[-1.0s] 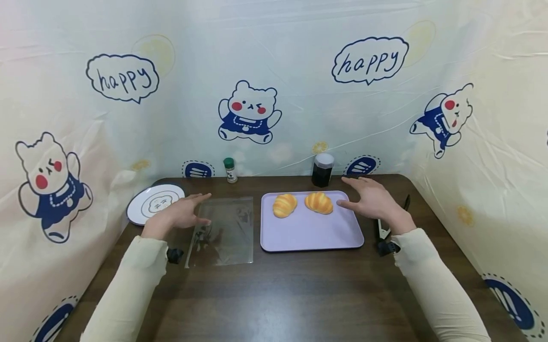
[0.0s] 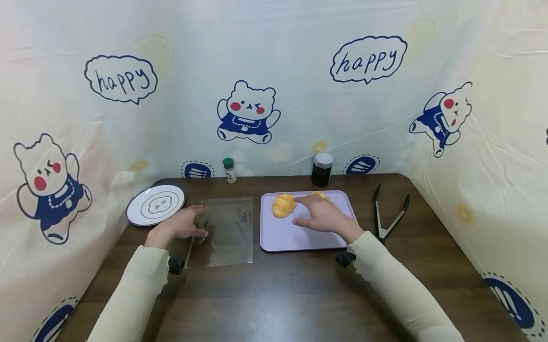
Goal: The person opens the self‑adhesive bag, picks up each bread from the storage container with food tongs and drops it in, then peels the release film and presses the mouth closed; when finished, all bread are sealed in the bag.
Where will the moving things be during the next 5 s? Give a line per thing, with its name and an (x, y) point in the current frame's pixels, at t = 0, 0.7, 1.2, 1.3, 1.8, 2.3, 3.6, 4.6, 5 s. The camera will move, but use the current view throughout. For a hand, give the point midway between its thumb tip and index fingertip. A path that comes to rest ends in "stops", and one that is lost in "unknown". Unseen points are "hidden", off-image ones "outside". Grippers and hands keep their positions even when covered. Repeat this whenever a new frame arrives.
clear plastic self-adhesive bag: (223, 231) (223, 231) (223, 231) (224, 232) (226, 233) (223, 235) (241, 229) (248, 229) (249, 224)
left hand: (200, 221) (201, 223) (202, 224) (202, 226) (201, 227) (198, 219) (225, 206) (258, 216) (251, 215)
right hand: (286, 211) (252, 228) (242, 238) (241, 239) (239, 241) (244, 240) (265, 209) stops

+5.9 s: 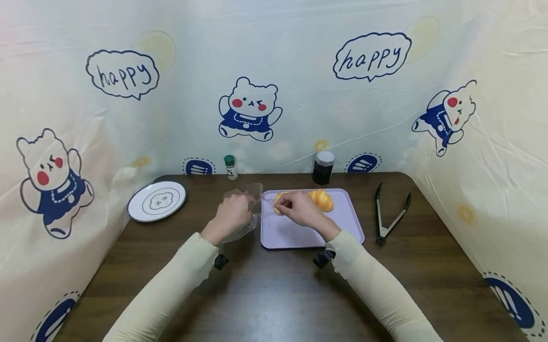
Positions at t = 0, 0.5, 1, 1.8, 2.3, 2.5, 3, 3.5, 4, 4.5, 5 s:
right hand: (269, 209) (271, 208) (271, 208) (271, 208) (272, 207) (272, 207) (292, 199) (335, 198) (366, 210) (381, 214) (386, 214)

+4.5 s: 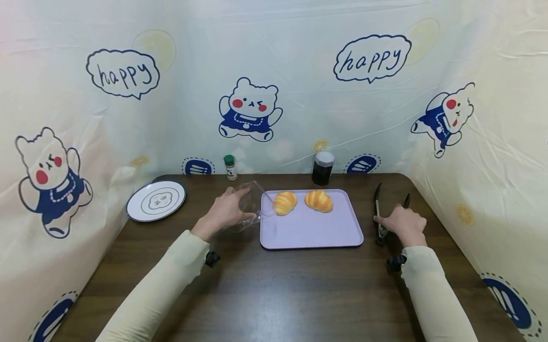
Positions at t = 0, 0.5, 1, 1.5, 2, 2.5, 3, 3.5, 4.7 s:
black-tipped metal food tongs: (391, 213) (387, 210) (385, 208) (383, 204) (367, 195) (331, 202) (316, 204) (318, 213) (314, 215)
golden croissant bread: (285, 202) (285, 202) (285, 202) (285, 202) (285, 202) (285, 202) (285, 202) (282, 210) (279, 213)
right hand: (380, 215) (384, 215) (385, 222) (383, 213) (367, 201) (335, 205) (318, 206) (321, 215) (317, 216)

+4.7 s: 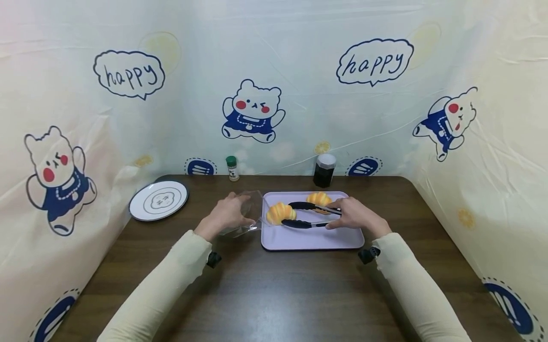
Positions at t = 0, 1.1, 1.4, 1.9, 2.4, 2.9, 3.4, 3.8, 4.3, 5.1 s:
clear plastic self-adhesive bag: (244, 213) (243, 214) (242, 215) (240, 215) (238, 215) (237, 215) (236, 213) stops
black-tipped metal food tongs: (316, 217) (314, 201) (307, 203) (303, 206) (301, 209) (301, 209) (296, 214) (293, 214) (291, 216) (290, 219)
golden croissant bread: (281, 214) (274, 193) (264, 197) (263, 204) (262, 208) (263, 208) (261, 212) (261, 211) (259, 210) (261, 214)
right hand: (318, 217) (320, 206) (312, 207) (308, 210) (304, 212) (303, 212) (299, 216) (296, 218) (292, 220) (292, 224)

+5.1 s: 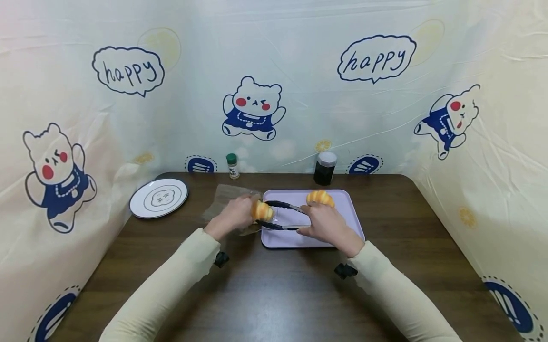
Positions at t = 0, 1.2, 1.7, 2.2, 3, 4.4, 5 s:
left hand: (248, 208) (236, 215) (244, 209) (245, 213) (249, 213) (242, 208) (230, 216)

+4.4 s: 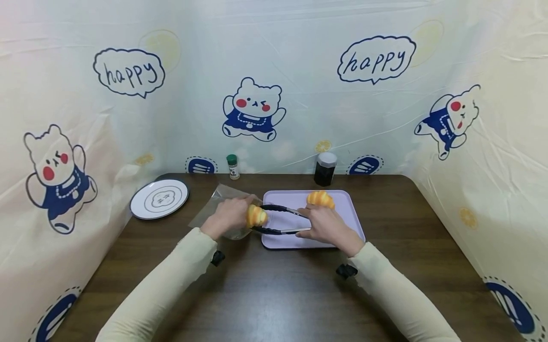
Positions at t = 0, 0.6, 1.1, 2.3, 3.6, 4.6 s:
left hand: (243, 209) (231, 217) (234, 218) (245, 213) (236, 223) (244, 215)

